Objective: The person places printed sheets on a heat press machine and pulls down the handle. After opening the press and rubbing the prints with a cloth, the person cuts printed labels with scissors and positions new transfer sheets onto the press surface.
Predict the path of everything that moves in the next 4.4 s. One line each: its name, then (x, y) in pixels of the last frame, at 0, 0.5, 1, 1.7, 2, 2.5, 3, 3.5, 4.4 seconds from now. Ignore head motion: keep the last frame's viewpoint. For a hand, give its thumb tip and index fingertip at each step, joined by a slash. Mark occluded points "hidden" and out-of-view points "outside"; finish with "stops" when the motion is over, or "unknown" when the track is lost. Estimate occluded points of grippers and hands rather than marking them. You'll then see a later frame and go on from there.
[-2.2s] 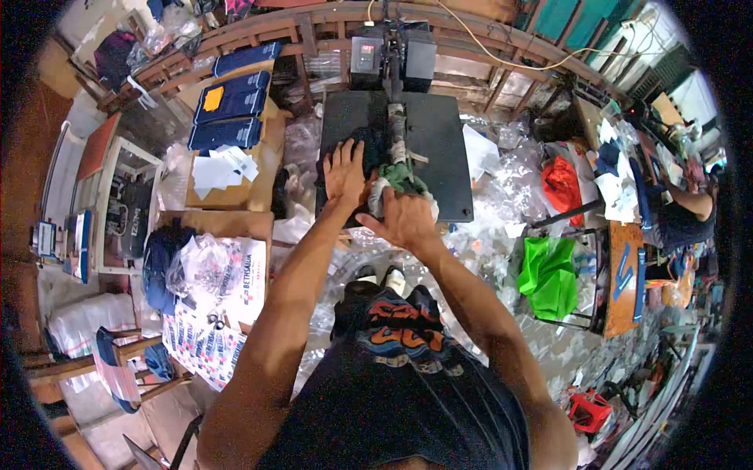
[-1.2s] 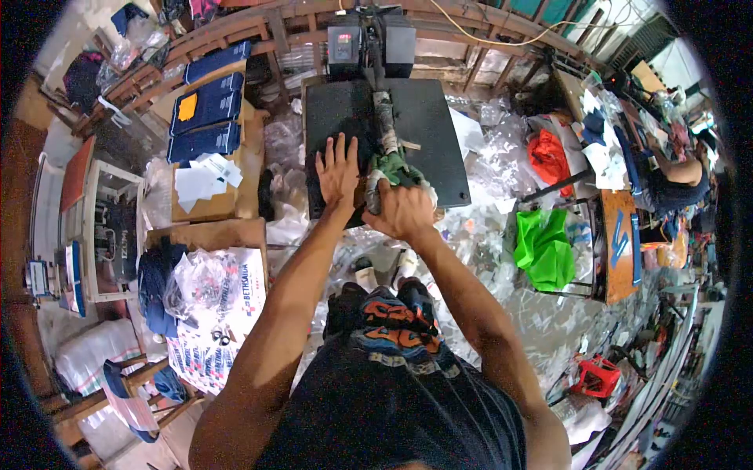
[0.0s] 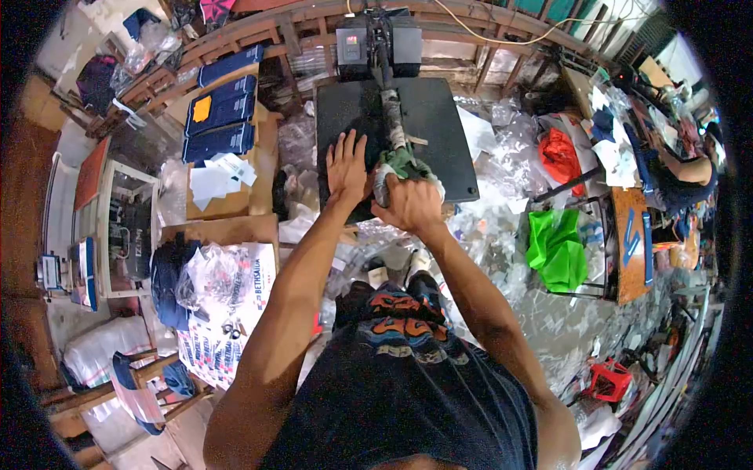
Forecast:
left hand: (356, 159)/(364, 135) (354, 161)/(363, 136) (357, 157)/(363, 137) (359, 159)/(366, 132) (359, 158)/(367, 131) (372, 167)/(368, 130) (373, 158)/(355, 129) (372, 176)/(352, 143) (374, 169)/(352, 136)
right hand: (376, 206)/(396, 186) (376, 207)/(396, 187) (369, 202)/(397, 167) (388, 198)/(397, 196) (388, 200)/(397, 197) (387, 184)/(409, 177) (395, 205)/(403, 174) (401, 201)/(402, 173) (416, 173)/(404, 137)

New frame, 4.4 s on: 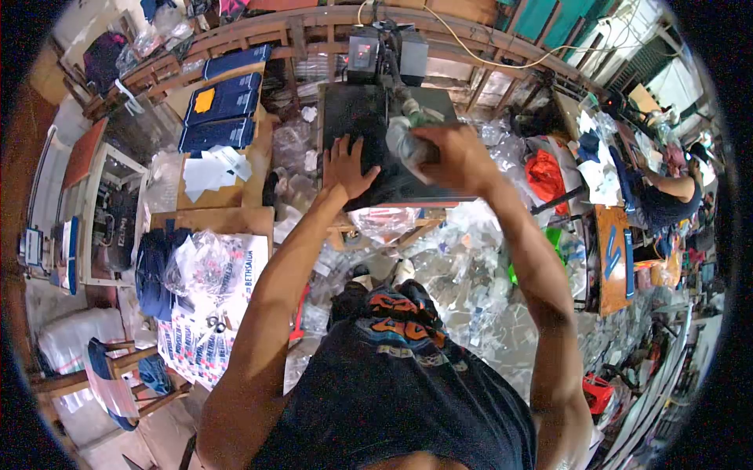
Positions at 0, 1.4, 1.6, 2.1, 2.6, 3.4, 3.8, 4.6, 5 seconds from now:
black heat press lid with handle: (394, 143) (406, 96) (410, 94) (399, 95) stops
small black cloth: (367, 134) (372, 65) (375, 42) (471, 148) (407, 181) (440, 166) (426, 148) (414, 152) (411, 157)
folded black fabric: hidden (366, 83) (366, 83) (366, 83) (366, 83) (366, 83) (366, 83) (343, 78) (367, 78)
left hand: (377, 167)/(358, 136) (376, 45)/(362, 40) outside (466, 86)/(472, 88) (357, 190)/(357, 180) (358, 181)/(358, 169) (356, 161)/(358, 152) (303, 54)/(321, 62) (374, 61)/(367, 59)
right hand: (424, 166)/(416, 133) outside outside (484, 112)/(492, 87) (389, 175)/(385, 163) (432, 155)/(428, 151) (412, 147)/(406, 136) (404, 146)/(398, 136) (404, 149)/(399, 138)

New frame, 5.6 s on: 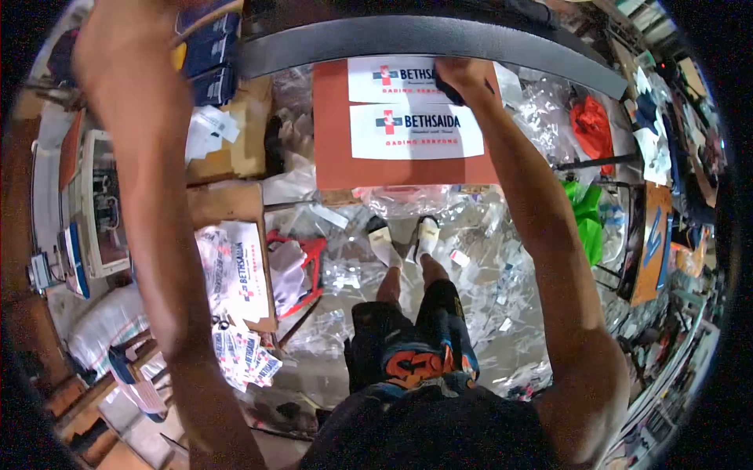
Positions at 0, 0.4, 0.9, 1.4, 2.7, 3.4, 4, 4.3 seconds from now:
small black cloth: (452, 80) (453, 67) (455, 76) (450, 95) outside outside stops
white Bethsaida label: hidden (392, 50) hidden hidden hidden hidden (427, 124) (412, 167)
right hand: (440, 49)/(439, 42) (418, 49)/(421, 34) (420, 53)/(422, 44) (432, 100)/(431, 93) outside (530, 217)/(519, 208) (459, 130)/(463, 85) (455, 171)/(435, 153)

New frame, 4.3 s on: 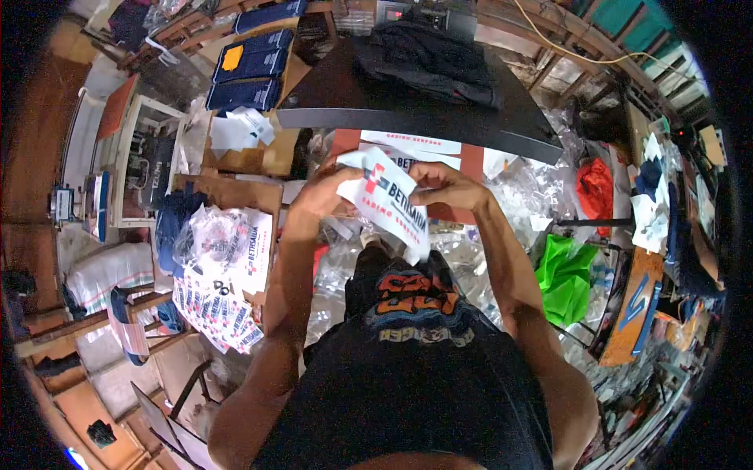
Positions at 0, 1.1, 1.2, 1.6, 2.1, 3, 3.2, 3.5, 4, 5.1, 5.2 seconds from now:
white Bethsaida label: (418, 161) (418, 161) (418, 161) (414, 171) (409, 173) (312, 237) (283, 253) (267, 253) (253, 252) stops
white Bethsaida label: (412, 141) (411, 145) (410, 144) (414, 166) (409, 167) hidden hidden hidden hidden hidden hidden
white Bethsaida label: (387, 197) (408, 171) (408, 171) hidden hidden hidden hidden hidden hidden hidden hidden
crumpled clear plastic film: (208, 237) (208, 237) (208, 237) (208, 237) (208, 237) (208, 237) (208, 237) (208, 237) (205, 238) (216, 199) (214, 198)
left hand: (362, 176)/(372, 163) (376, 116)/(364, 108) (374, 115)/(364, 106) (376, 162)/(367, 132) (377, 164)/(383, 144) (289, 258)/(292, 250) (273, 276)/(269, 270) (256, 278)/(257, 280) (237, 273)/(221, 279) (217, 275)/(209, 277) (209, 269)/(200, 272)
right hand: (414, 206)/(403, 191) (446, 133)/(447, 119) (449, 130)/(451, 117) (442, 173)/(455, 144) (437, 180)/(434, 148) (333, 215)/(330, 206) (283, 235)/(281, 229) (270, 231)/(267, 226) (224, 227)/(208, 201) (242, 196)/(238, 170) (243, 194)/(237, 169)

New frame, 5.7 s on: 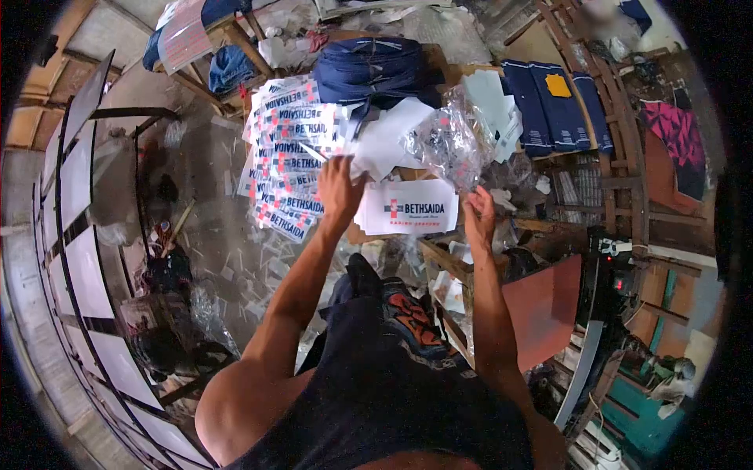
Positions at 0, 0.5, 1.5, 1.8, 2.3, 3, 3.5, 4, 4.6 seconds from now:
black-handled scissors: (315, 156) (315, 156) (315, 156) (315, 156) (330, 165) (415, 182) (432, 229) (442, 224) (433, 222)
bunch of printed transfer films: (288, 155) (288, 155) (288, 155) (295, 158) (294, 166) (260, 150) (356, 69) (375, 105) (376, 109)
blank white sheet: (388, 139) (393, 140) (372, 133) (372, 133) (372, 133) (372, 133) (372, 133) hidden hidden
left hand: (360, 171)/(346, 159) (358, 144)/(353, 142) (280, 160)/(243, 162) (284, 157)/(253, 154) (278, 162)/(273, 167) (240, 113)/(237, 117) (318, 53)/(321, 52) (352, 106)/(351, 105) (302, 105)/(275, 111)
right hand: (465, 200)/(477, 185) (457, 215)/(462, 203) (428, 223)/(424, 219) (361, 190)/(367, 171) (335, 176)/(344, 161) (412, 197)/(421, 198) (428, 242)/(433, 243) (439, 237)/(443, 238) (430, 237)/(435, 237)

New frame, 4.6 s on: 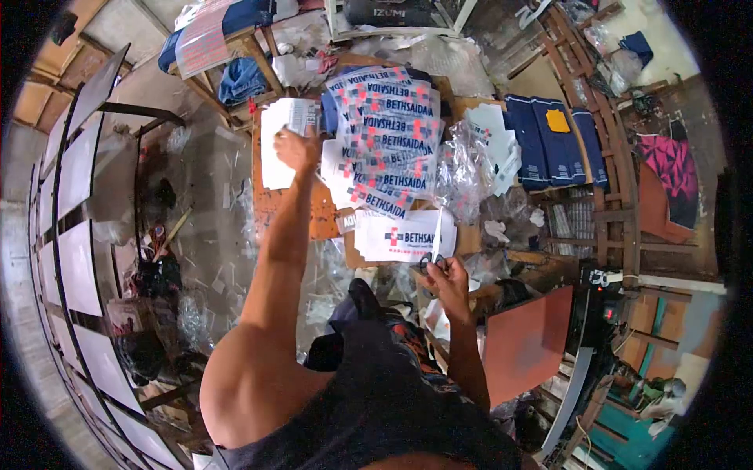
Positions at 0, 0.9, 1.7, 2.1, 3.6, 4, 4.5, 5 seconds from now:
black-handled scissors: (434, 251) (443, 261) (452, 252) (409, 184) (393, 194) hidden hidden hidden
small printed transfer film: (304, 117) (426, 73) (476, 134) stops
bunch of blank white fabric pieces: (280, 147) (280, 147) (280, 147) (280, 147) (273, 141) (391, 229) (509, 332) (530, 365)
left hand: (314, 127)/(287, 130) (442, 77)/(433, 72) (439, 81)/(432, 80) (302, 152)/(265, 139) (258, 131)/(262, 130) (365, 209)/(371, 210) (484, 313)/(474, 306) (510, 362)/(503, 359)
right hand: (431, 266)/(435, 266) (439, 272)/(442, 274) (443, 268)/(448, 271) (407, 196)/(414, 197) (413, 209)/(407, 207) (435, 212)/(410, 200) (521, 338)/(526, 332) (534, 361)/(538, 355)

